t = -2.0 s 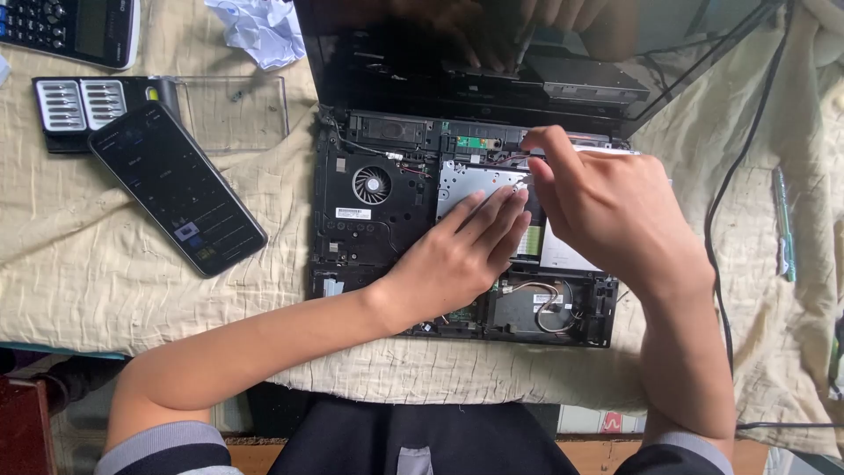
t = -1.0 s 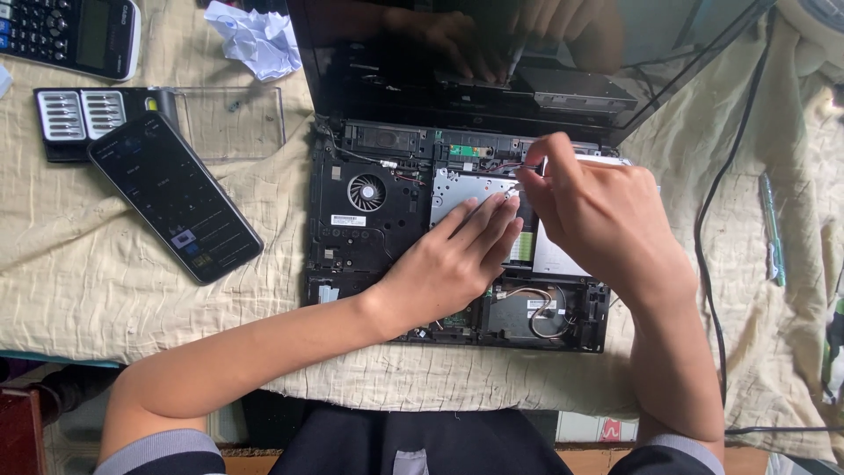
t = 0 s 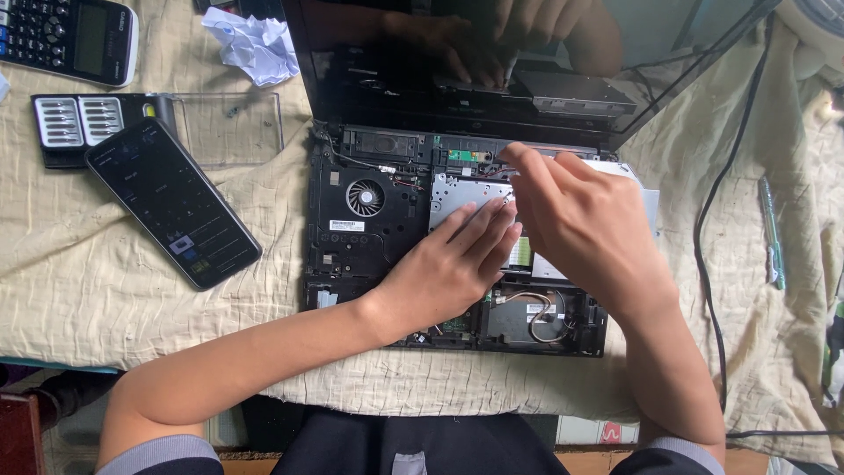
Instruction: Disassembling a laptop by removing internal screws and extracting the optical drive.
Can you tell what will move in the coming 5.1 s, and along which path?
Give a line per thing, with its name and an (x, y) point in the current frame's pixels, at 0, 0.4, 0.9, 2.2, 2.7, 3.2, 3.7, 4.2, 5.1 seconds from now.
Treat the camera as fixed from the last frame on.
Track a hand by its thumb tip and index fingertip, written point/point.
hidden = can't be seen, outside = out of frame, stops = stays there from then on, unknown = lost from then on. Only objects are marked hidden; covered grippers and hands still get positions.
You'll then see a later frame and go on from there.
left hand: (488, 261)/(510, 221) (495, 268)/(506, 223) (491, 265)/(508, 224) (496, 264)/(511, 218) (493, 256)/(514, 219) (478, 250)/(502, 218) (463, 208)/(472, 209) (459, 211)/(469, 206) (457, 214)/(469, 211)
right hand: (528, 176)/(518, 147) (525, 188)/(531, 168) (522, 181)/(538, 186) (517, 169)/(527, 148) (527, 158)/(522, 122) (526, 175)/(530, 152) (530, 187)/(516, 157) (510, 190)/(527, 154) (525, 175)/(509, 148)

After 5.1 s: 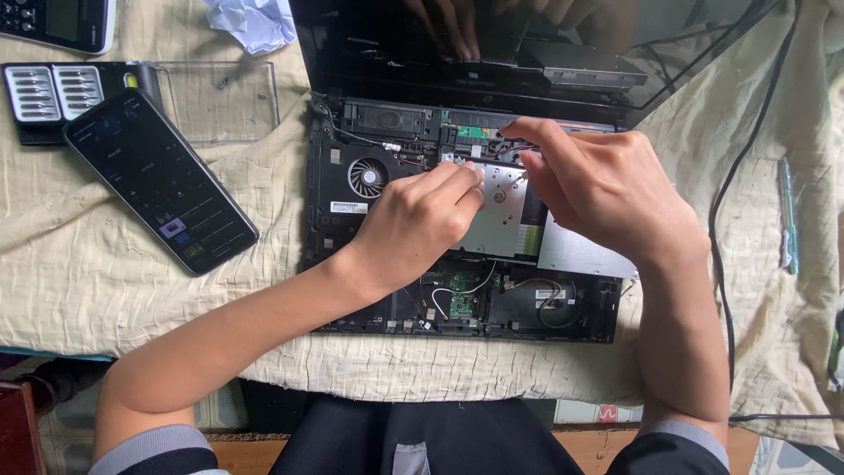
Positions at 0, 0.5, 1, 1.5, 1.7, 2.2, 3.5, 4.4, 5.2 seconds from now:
white precision screwdriver: (524, 175) (522, 176) (551, 148) (528, 114) (528, 114) (528, 114) (528, 114) (513, 105) (591, 156)
left hand: (459, 193)/(472, 190) (457, 192)/(473, 189) (458, 190)/(470, 191) (468, 188)/(466, 183) (475, 193)/(484, 179) (547, 304)/(572, 300) (529, 279)/(559, 151) (506, 237)/(506, 194) (489, 209)/(497, 192)
right hand: (534, 152)/(518, 122) (532, 151)/(517, 121) (525, 212)/(549, 74) (807, 162)/(626, 272) (699, 176)/(578, 333) (534, 277)/(501, 364) (524, 222)/(528, 242) (546, 110)/(552, 102) (572, 168)/(578, 153)

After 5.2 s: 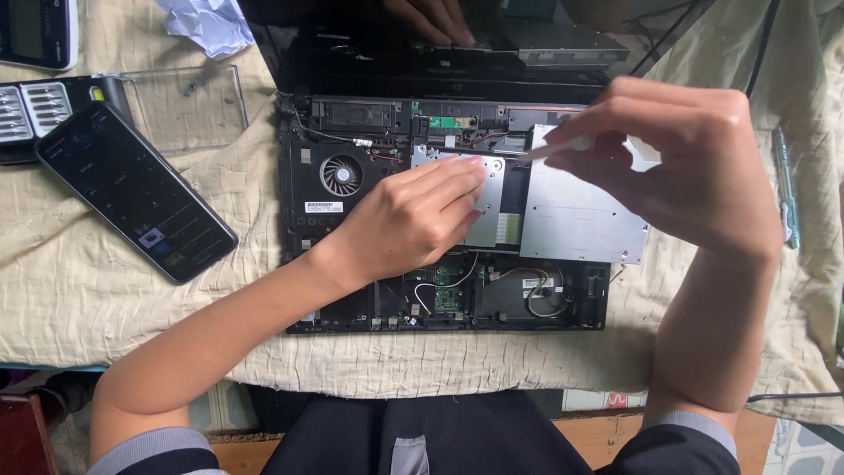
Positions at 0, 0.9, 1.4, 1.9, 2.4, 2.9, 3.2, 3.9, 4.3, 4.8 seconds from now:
white precision screwdriver: (554, 149) (530, 150) (516, 158) (501, 158) (499, 165) (508, 161) (494, 169) (510, 165) stops
right hand: (548, 160)/(552, 145) (521, 155)/(533, 141) (517, 119)/(575, 173) (519, 151)/(520, 137) (523, 135)/(517, 121) (531, 142)/(529, 114) (522, 170)/(508, 155) (532, 149)/(554, 152) (539, 138)/(575, 172) (557, 114)/(589, 183)

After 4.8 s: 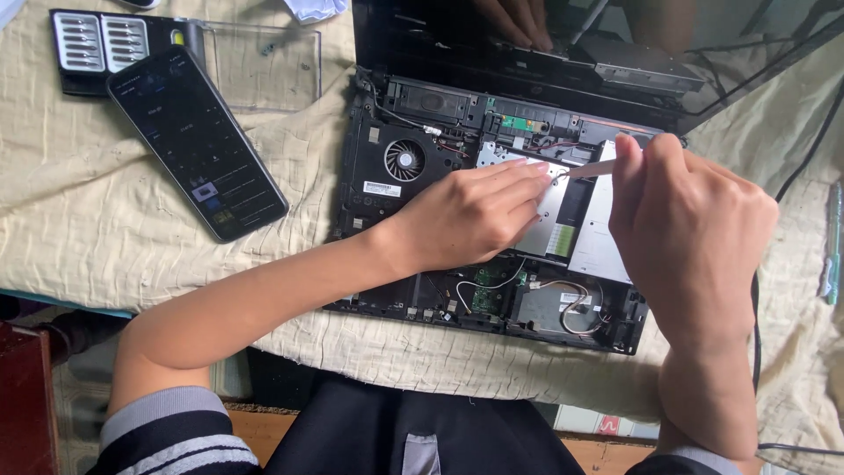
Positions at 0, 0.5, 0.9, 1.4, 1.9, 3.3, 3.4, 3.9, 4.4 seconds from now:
white precision screwdriver: (596, 169) (578, 172) (543, 142) (534, 131) (355, 74) (570, 166) (573, 168) (593, 171) (575, 157)
left hand: (525, 200)/(541, 190) (517, 254)/(503, 192) (520, 255)/(505, 191) (520, 246)/(501, 191) (496, 238)/(503, 201) (490, 236)/(496, 202) (490, 237)/(498, 206) (506, 230)/(517, 202) (515, 238)/(518, 202)
right hand: (635, 129)/(656, 201) (589, 171)/(600, 162) (551, 142)/(557, 130) (551, 130)/(553, 123) (368, 84)/(367, 68) (594, 172)/(614, 158) (598, 179)/(616, 165) (610, 181)/(619, 158) (588, 166)/(593, 152)

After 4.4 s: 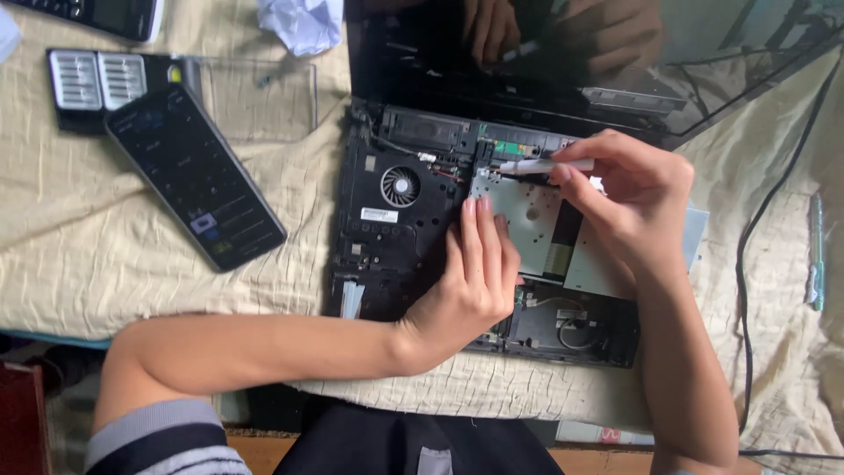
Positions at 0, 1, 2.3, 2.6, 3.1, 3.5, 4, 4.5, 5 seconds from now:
white precision screwdriver: (543, 166) (541, 167) (564, 158) (550, 161) (545, 164) (544, 167) (538, 166) (531, 178) (534, 180)
left hand: (491, 246)/(491, 212) (510, 247)/(490, 211) (482, 186)/(480, 188) (476, 178)/(479, 167) (474, 183)/(480, 170) (472, 172)/(482, 176) (472, 176)/(481, 174) (468, 171)/(470, 177) (468, 174)/(470, 182)
right hand: (557, 175)/(560, 161) (556, 174)/(560, 163) (580, 164)/(586, 152) (563, 168)/(568, 153) (560, 168)/(566, 153) (562, 165)/(561, 155) (557, 158)/(553, 153) (537, 182)/(540, 171) (544, 179)/(543, 168)

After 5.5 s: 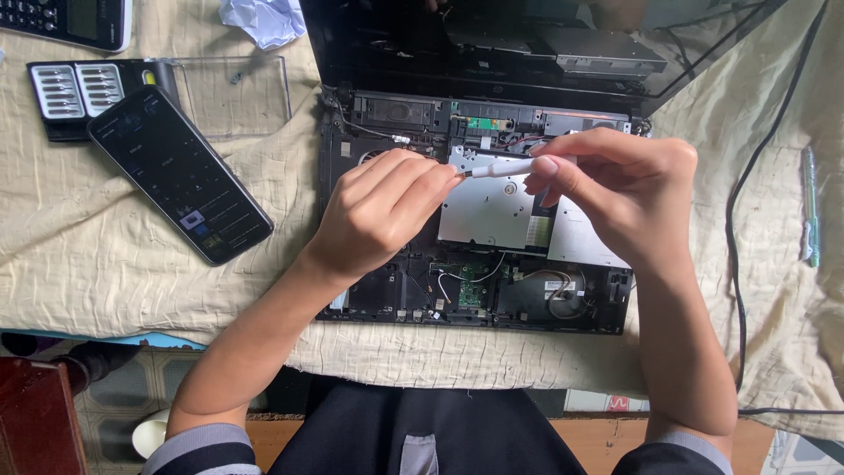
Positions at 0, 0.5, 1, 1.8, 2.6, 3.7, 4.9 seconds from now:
white precision screwdriver: (516, 168) (514, 168) (504, 190) (491, 196) (487, 205) (540, 184) (527, 197)
left hand: (456, 172)/(450, 169) (455, 173)/(450, 171) (447, 169)/(445, 175) (450, 172)/(438, 192) (447, 172)/(433, 192) (430, 175)/(431, 170) (451, 154)/(463, 136)
right hand: (537, 166)/(540, 156) (535, 173)/(539, 151) (516, 188)/(519, 186) (502, 195)/(503, 194) (507, 204)/(501, 210) (547, 190)/(546, 167) (525, 216)/(545, 203)

